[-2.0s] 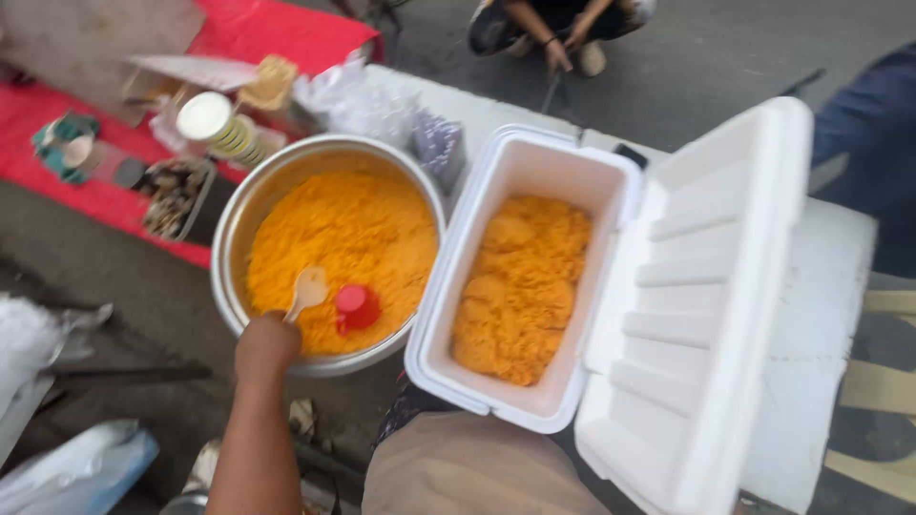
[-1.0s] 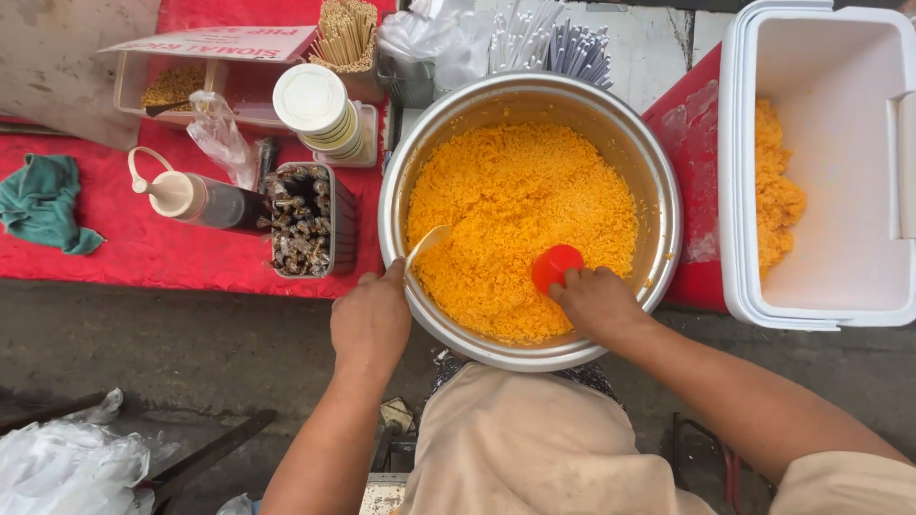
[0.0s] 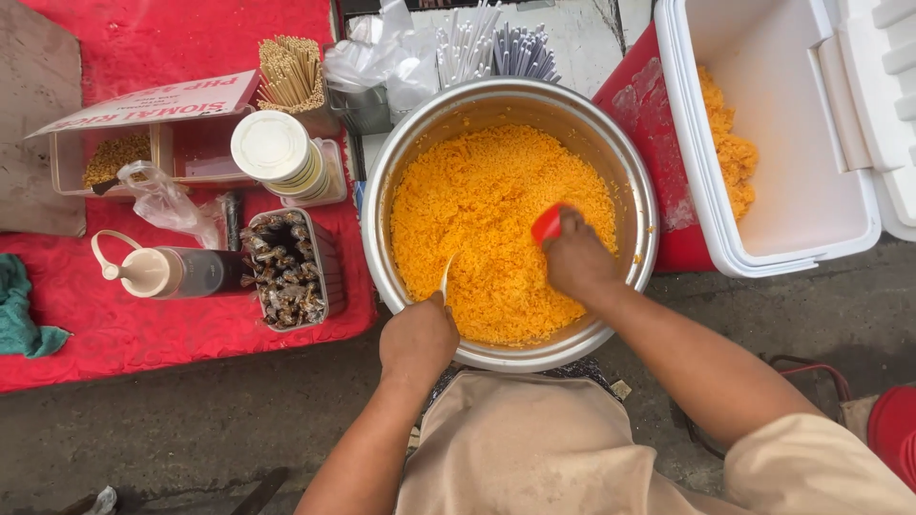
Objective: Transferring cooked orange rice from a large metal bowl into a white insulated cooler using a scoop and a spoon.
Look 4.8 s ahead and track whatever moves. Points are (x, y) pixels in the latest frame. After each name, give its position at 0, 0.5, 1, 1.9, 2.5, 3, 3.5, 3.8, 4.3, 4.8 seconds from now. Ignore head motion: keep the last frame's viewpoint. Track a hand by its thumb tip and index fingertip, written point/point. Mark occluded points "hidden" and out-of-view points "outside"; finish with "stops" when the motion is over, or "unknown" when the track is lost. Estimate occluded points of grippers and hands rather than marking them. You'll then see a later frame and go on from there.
red plastic scoop cup: (550, 223) (548, 231) (525, 251) (608, 246) (681, 211) (798, 93) (669, 146) (557, 183) (511, 238) (589, 224)
white plastic rice spoon: (447, 276) (449, 270) (489, 266) (473, 249) (481, 258) (488, 254) (442, 242) (452, 248) (486, 254) (460, 232)
left hand: (445, 310)/(435, 298) (449, 310)/(441, 299) (500, 302)/(487, 291) (475, 306)/(455, 284) (483, 305)/(464, 293) (487, 305)/(467, 289) (449, 294)/(431, 275) (458, 298)/(445, 274) (496, 295)/(483, 279) (429, 291)/(433, 273)
right hand: (556, 253)/(553, 247) (555, 262)/(551, 257) (535, 267)/(533, 277) (619, 255)/(628, 259) (718, 221)/(728, 225) (815, 140)/(823, 139) (677, 193)/(689, 193) (561, 221)/(558, 210) (515, 256)/(521, 267) (600, 241)/(617, 249)

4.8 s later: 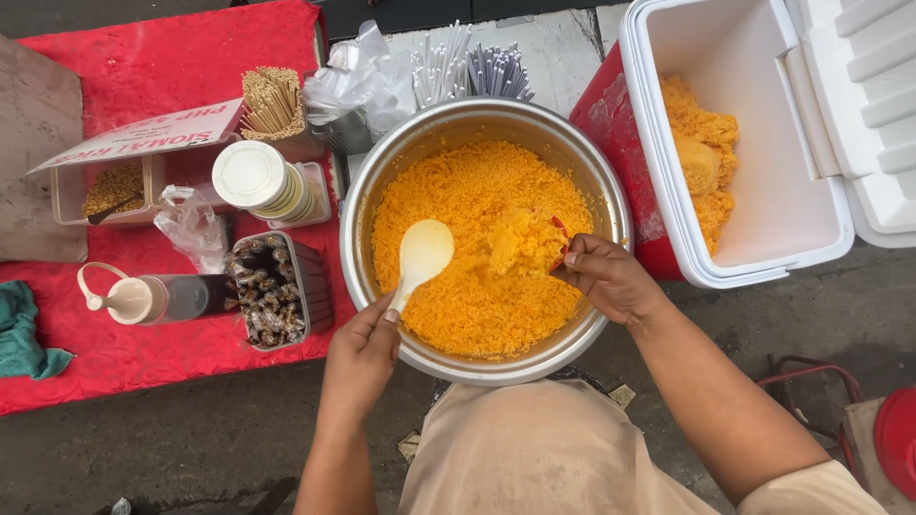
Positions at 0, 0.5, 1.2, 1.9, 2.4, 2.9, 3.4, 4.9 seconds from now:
red plastic scoop cup: (551, 243) (558, 257) (787, 161) (686, 173) (469, 255) (494, 195) (451, 201) (518, 261)
white plastic rice spoon: (422, 257) (448, 272) (464, 290) (428, 265) (398, 247) (405, 244) (405, 238) (492, 174)
left hand: (392, 317)/(399, 298) (426, 327)/(430, 308) (460, 342)/(454, 323) (430, 326)/(414, 302) (395, 303)/(386, 279) (397, 305)/(389, 280) (396, 306)/(388, 280) (447, 220)/(473, 186)
right hand: (561, 261)/(578, 268) (571, 274)/(583, 280) (857, 191)/(852, 191) (692, 223)/(704, 220) (481, 280)/(482, 270) (490, 240)/(491, 228) (466, 232)/(467, 225) (524, 303)/(523, 293)

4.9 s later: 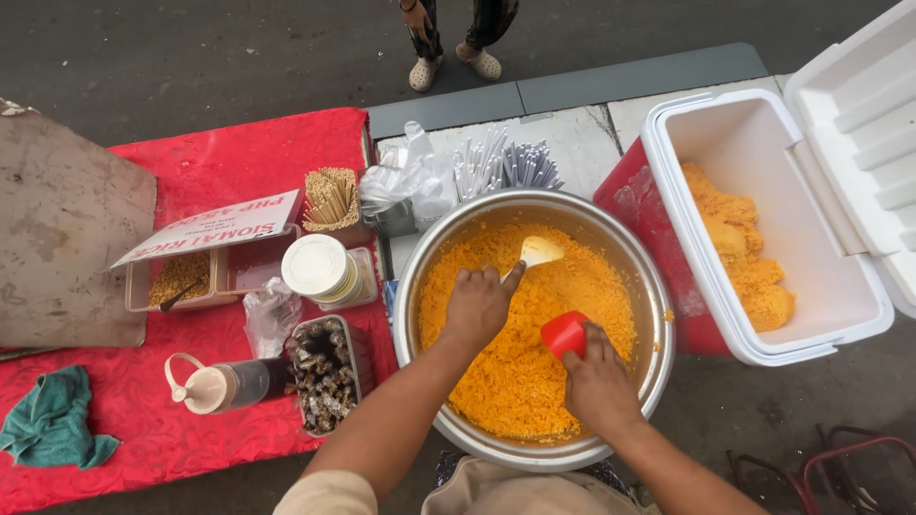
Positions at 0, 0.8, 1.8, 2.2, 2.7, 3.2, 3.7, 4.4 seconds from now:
red plastic scoop cup: (565, 335) (557, 341) (593, 317) (604, 324) (618, 338) (621, 324) (632, 350) (610, 343)
white plastic rice spoon: (537, 253) hidden (455, 281) (439, 274) (509, 244) (485, 277) (495, 248) hidden
left hand: (495, 297)/(518, 264) (463, 303)/(466, 296) (451, 321)/(457, 319) (452, 315)/(441, 303) (504, 291)/(502, 270) (462, 322)/(467, 292) (481, 291)/(480, 281) (452, 300)/(458, 310)
right hand: (576, 377)/(573, 366) (564, 377)/(571, 378) (592, 354)/(602, 356) (600, 364)/(609, 360) (617, 382)/(629, 381) (618, 365)/(631, 367) (628, 393)/(640, 395) (612, 387)/(626, 386)

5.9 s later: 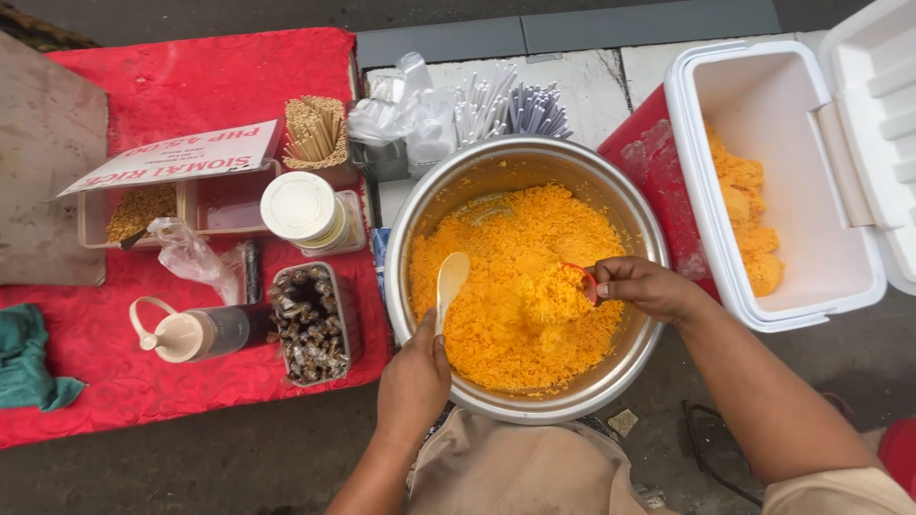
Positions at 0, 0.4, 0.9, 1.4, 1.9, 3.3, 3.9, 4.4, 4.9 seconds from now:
red plastic scoop cup: (580, 285) (608, 306) (698, 284) (832, 125) (817, 179) (521, 193) (526, 287) (581, 305) (601, 281)
white plastic rice spoon: (449, 283) (499, 282) (541, 310) (522, 325) (664, 308) (465, 311) (452, 324) (480, 317) (521, 312)
left hand: (440, 342)/(432, 309) (481, 340)/(474, 310) (544, 369)/(519, 342) (534, 389)/(507, 359) (610, 370)/(643, 333) (474, 380)/(457, 341) (451, 389)/(439, 357) (475, 379)/(463, 347) (518, 372)/(501, 344)
right hand: (598, 292)/(602, 297) (622, 321)/(621, 319) (721, 300)/(707, 291) (824, 176)/(833, 168) (810, 216)/(821, 217) (536, 230)/(538, 220) (549, 304)/(548, 301) (584, 303)/(598, 306) (611, 286)/(623, 297)

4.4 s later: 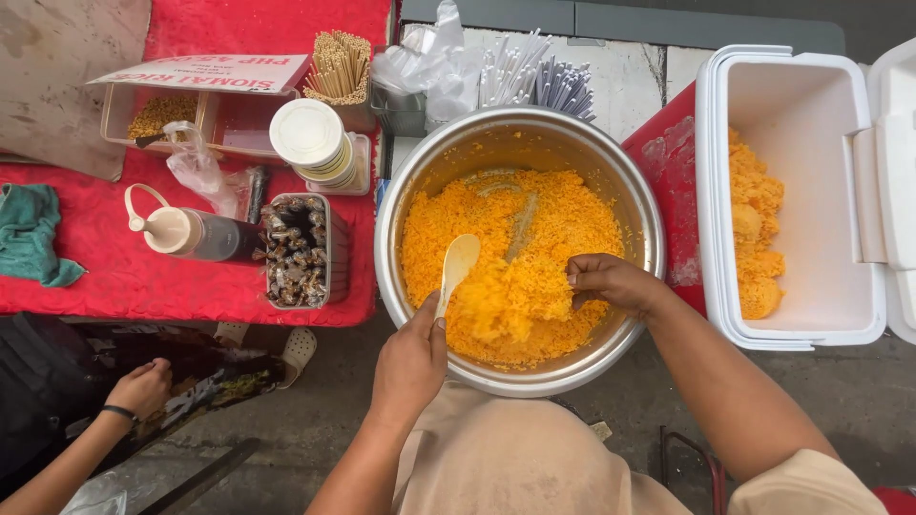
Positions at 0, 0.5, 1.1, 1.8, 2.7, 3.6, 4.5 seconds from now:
red plastic scoop cup: (564, 283) (588, 262) (865, 188) (735, 162) (610, 298) (628, 318) (591, 210)
white plastic rice spoon: (457, 266) (499, 272) (472, 277) (451, 258) hidden (544, 232) (487, 246)
left hand: (438, 322)/(435, 294) (483, 327)/(474, 300) (467, 332)/(449, 308) (441, 323)/(433, 291) (581, 204)/(578, 204) (511, 230)/(530, 227) (470, 278)/(464, 256)
right hand: (567, 281)/(580, 288) (597, 268)/(606, 282) (902, 203)/(886, 194) (735, 210)/(751, 219) (615, 332)/(623, 319) (631, 360)/(638, 345) (584, 247)/(587, 243)

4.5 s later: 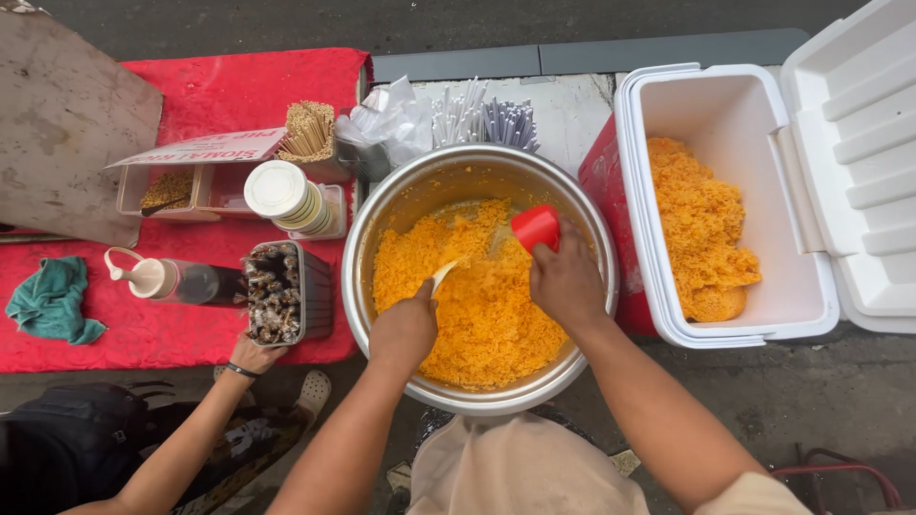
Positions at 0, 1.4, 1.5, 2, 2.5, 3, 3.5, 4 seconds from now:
red plastic scoop cup: (535, 229) (511, 269) (518, 267) (561, 241) (785, 192) (776, 191) (759, 217) (748, 232)
white plastic rice spoon: (444, 272) (466, 269) (473, 272) (507, 247) (716, 181) (750, 213) (737, 200) (760, 188)
left hand: (428, 302)/(425, 283) (460, 307)/(455, 286) (467, 308)/(464, 288) (514, 291)/(498, 267) (691, 238)/(681, 212) (728, 240)/(718, 219) (710, 242)/(698, 228) (717, 226)/(705, 211)
right hand: (533, 264)/(536, 260) (516, 283)/(511, 290) (523, 282)/(521, 288) (576, 256)/(566, 259) (774, 227)/(776, 216) (775, 235)/(776, 231) (755, 260)/(756, 253) (753, 270)/(748, 262)

